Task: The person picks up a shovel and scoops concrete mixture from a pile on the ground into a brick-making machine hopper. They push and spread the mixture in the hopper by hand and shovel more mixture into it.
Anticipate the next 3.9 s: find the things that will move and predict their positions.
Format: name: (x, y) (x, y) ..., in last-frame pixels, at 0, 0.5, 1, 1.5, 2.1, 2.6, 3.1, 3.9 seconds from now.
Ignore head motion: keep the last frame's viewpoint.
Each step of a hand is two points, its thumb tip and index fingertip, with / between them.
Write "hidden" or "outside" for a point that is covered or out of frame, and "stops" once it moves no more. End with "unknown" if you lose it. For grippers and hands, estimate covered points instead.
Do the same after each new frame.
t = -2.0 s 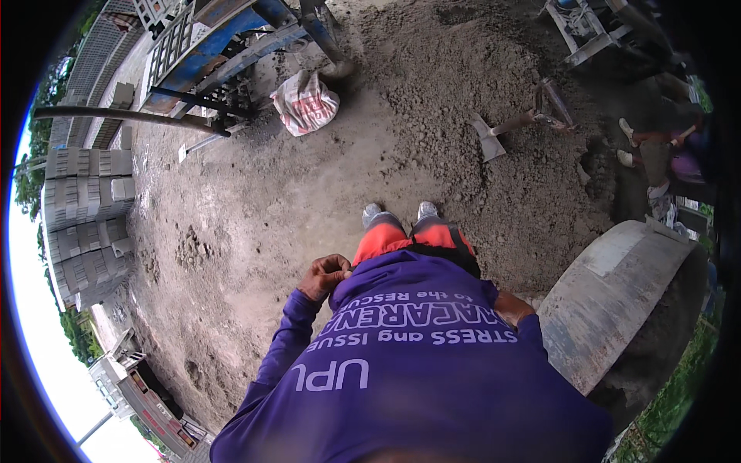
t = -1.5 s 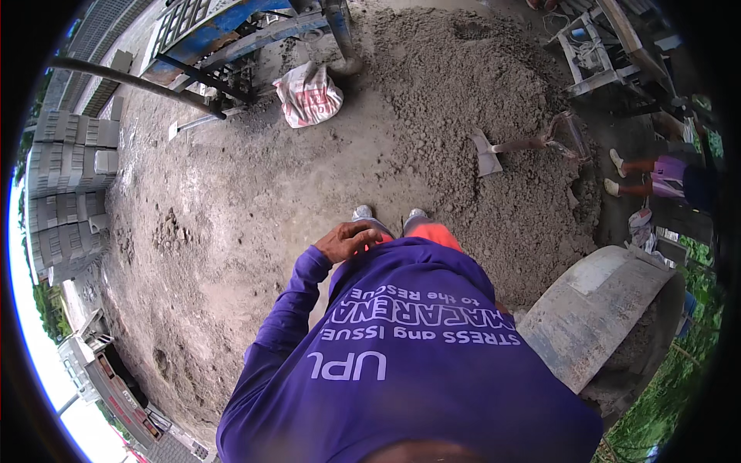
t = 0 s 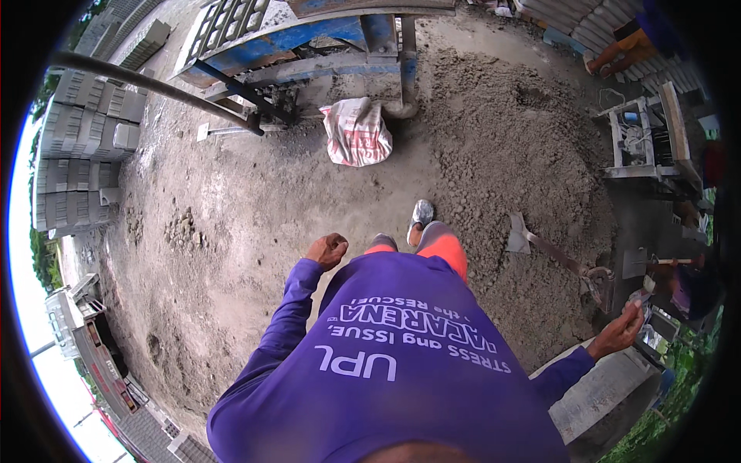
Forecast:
white and red cement sack: (357, 131) (357, 131) (357, 131) (364, 143) (360, 136) (385, 217) (385, 370) (377, 391)
left hand: (343, 245)/(340, 245) (336, 191)/(336, 195) (327, 140)/(319, 148) (341, 123)/(342, 128) (337, 129)/(339, 132) (363, 231)/(374, 219) (378, 373)/(374, 364) (372, 221)/(369, 219)
right hand: (630, 299)/(630, 294) (615, 270)/(612, 275) (353, 344)/(357, 350) (300, 338)/(295, 346) (277, 323)/(272, 324) (280, 352)/(276, 346) (274, 351)/(271, 344) (381, 394)/(378, 388)

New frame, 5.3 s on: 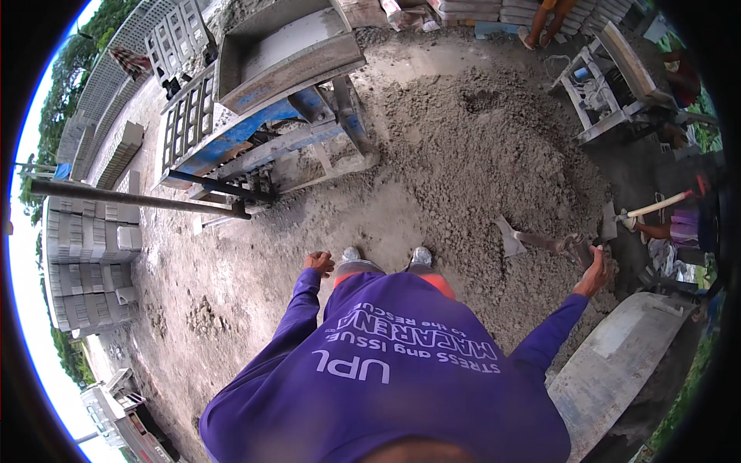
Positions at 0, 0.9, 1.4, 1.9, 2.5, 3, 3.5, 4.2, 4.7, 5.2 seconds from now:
metal D-handle shovel: (544, 242) (509, 250) (484, 257) (473, 267) (482, 273) (448, 258) (402, 233) (307, 338) (308, 404) (323, 379)
thin flat metal bar: hidden (328, 56) (328, 56) (300, 27) (545, 249) (506, 354) (617, 312) (442, 284) (373, 268) (262, 267)
left hand: (329, 251)/(330, 254) (307, 68)/(298, 67) (314, 70)/(312, 70) (278, 40)/(275, 39) (517, 272)/(513, 269) (458, 277)/(451, 278) (356, 291)/(353, 274) (308, 371)/(308, 376) (311, 410)/(313, 413) (312, 398)/(316, 402)
right hand: (601, 246)/(594, 246) (524, 247)/(527, 254) (475, 265)/(475, 272) (455, 290)/(455, 295) (497, 297)/(491, 288) (480, 362)/(475, 360) (562, 309)/(546, 292) (456, 351)/(455, 355) (390, 282)/(396, 285) (270, 273)/(279, 276)

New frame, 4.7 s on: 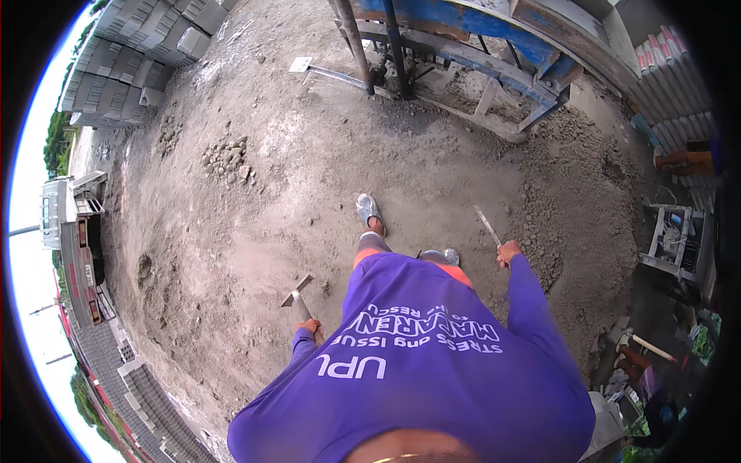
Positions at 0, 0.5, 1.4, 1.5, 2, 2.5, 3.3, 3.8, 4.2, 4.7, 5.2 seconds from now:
metal D-handle shovel: (304, 313) (319, 287) (244, 182) (240, 168) (238, 94) (233, 83) (235, 113) (277, 117) (256, 122) (338, 142) (441, 262)
thin flat metal bar: (489, 227) (390, 147) (310, 47) (306, 30) outside outside hidden hidden hidden hidden hidden
left hand: (320, 327)/(316, 330) (321, 311)/(319, 317) (244, 202)/(241, 209) (239, 186)/(237, 192) (228, 104)/(223, 112) (222, 91)/(218, 96) (228, 125)/(222, 133) (237, 140)/(234, 137) (225, 141)/(224, 141) (318, 147)/(314, 148) (442, 252)/(435, 247)
right hand: (498, 249)/(499, 255) (401, 161)/(409, 170) (318, 50)/(325, 51) (318, 28)/(324, 29) outside outside (311, 69)/(317, 72) (383, 139)/(383, 145) (278, 143)/(286, 144) (229, 141)/(250, 132) (389, 283)/(409, 291)

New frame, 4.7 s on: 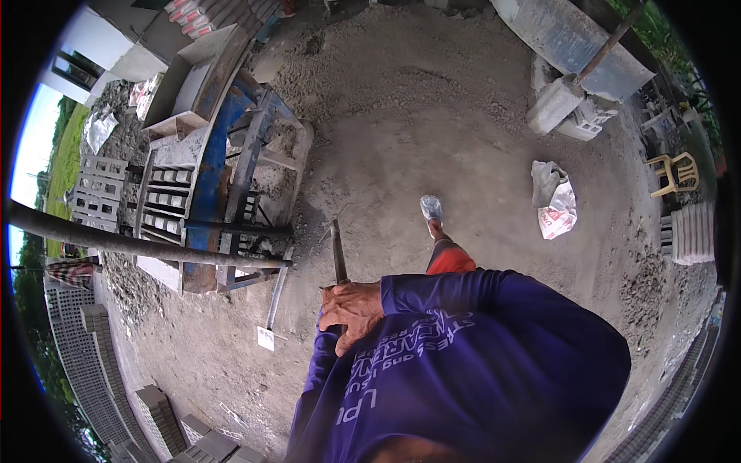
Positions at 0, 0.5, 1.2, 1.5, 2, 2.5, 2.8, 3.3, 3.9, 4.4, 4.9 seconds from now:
metal D-handle shovel: (339, 262) (428, 139) (477, 180) (458, 143) (424, 95) (414, 113) (419, 116) (393, 58) outside (436, 76) (459, 132)
left hand: (347, 280)/(349, 287) (422, 152)/(420, 160) (362, 162)/(360, 168) (377, 136)/(375, 141) (334, 99)/(333, 103) (402, 101)/(401, 108) (408, 114)/(409, 116) (379, 51)/(383, 54) (236, 10)/(242, 13) (420, 72)/(422, 75) (451, 137)/(451, 137)
right hand: (340, 344)/(331, 323) (450, 151)/(455, 144) (529, 231)/(531, 239) (501, 185)/(503, 191) (460, 124)/(460, 128) (463, 139)/(464, 141) (474, 133)/(475, 132) (492, 81)/(493, 80) outside (530, 123)/(534, 125) (521, 149)/(520, 147)

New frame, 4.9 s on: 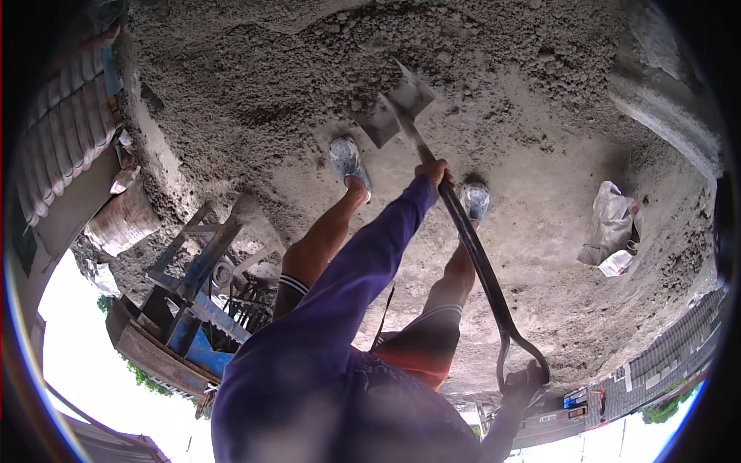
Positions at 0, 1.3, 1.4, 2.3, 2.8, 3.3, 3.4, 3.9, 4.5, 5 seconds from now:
metal D-handle shovel: (457, 214) (192, 278) (115, 304) (211, 345) (489, 247) (354, 138) (357, 144) (334, 236) (78, 410) (167, 389)
left hand: (446, 163)/(445, 168) (147, 236)/(159, 238) (89, 278)/(94, 277) (132, 305)/(139, 297) (488, 212)/(486, 216) (328, 103)/(329, 106) (328, 105)/(328, 108) (315, 191)/(316, 196) (64, 358)/(64, 349) (139, 374)/(143, 365)
right hand: (533, 363)/(527, 374) (502, 413)/(503, 418) outside (495, 374)/(508, 364) (576, 390)/(567, 404) (475, 209)/(476, 220) (473, 212)/(474, 219) (497, 376)/(495, 383) unknown

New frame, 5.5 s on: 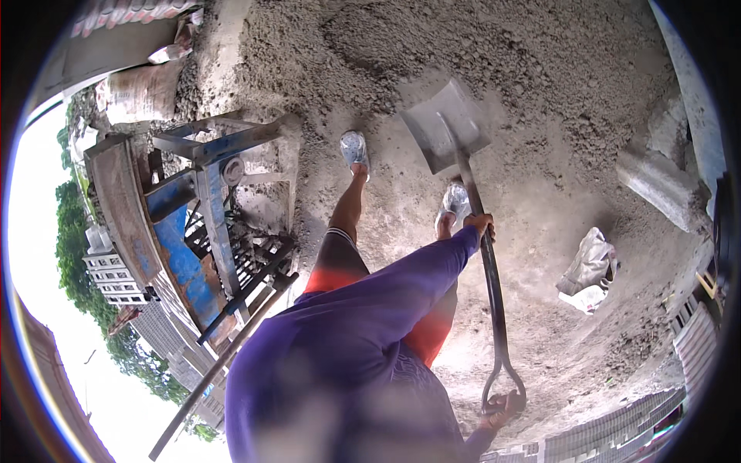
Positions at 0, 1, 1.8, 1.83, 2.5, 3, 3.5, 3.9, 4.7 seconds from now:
metal D-handle shovel: (486, 245) (386, 140) (177, 120) (155, 128) (164, 208) (401, 99) (512, 180) (479, 133) (79, 48)
left hand: (492, 218)/(490, 222) (380, 103)/(380, 106) (151, 79)/(158, 86) (133, 94)/(140, 99) (140, 210)/(150, 219) (355, 51)/(358, 54) (515, 157)/(513, 160) (480, 102)/(477, 106) (83, 55)/(91, 51)
right hand: (517, 391)/(509, 397) (444, 227)/(440, 236) (411, 334)/(405, 347) (391, 321)/(387, 338) (311, 172)/(304, 205) (569, 246)/(571, 248) (548, 324)/(545, 330) (523, 263)/(519, 272) unknown

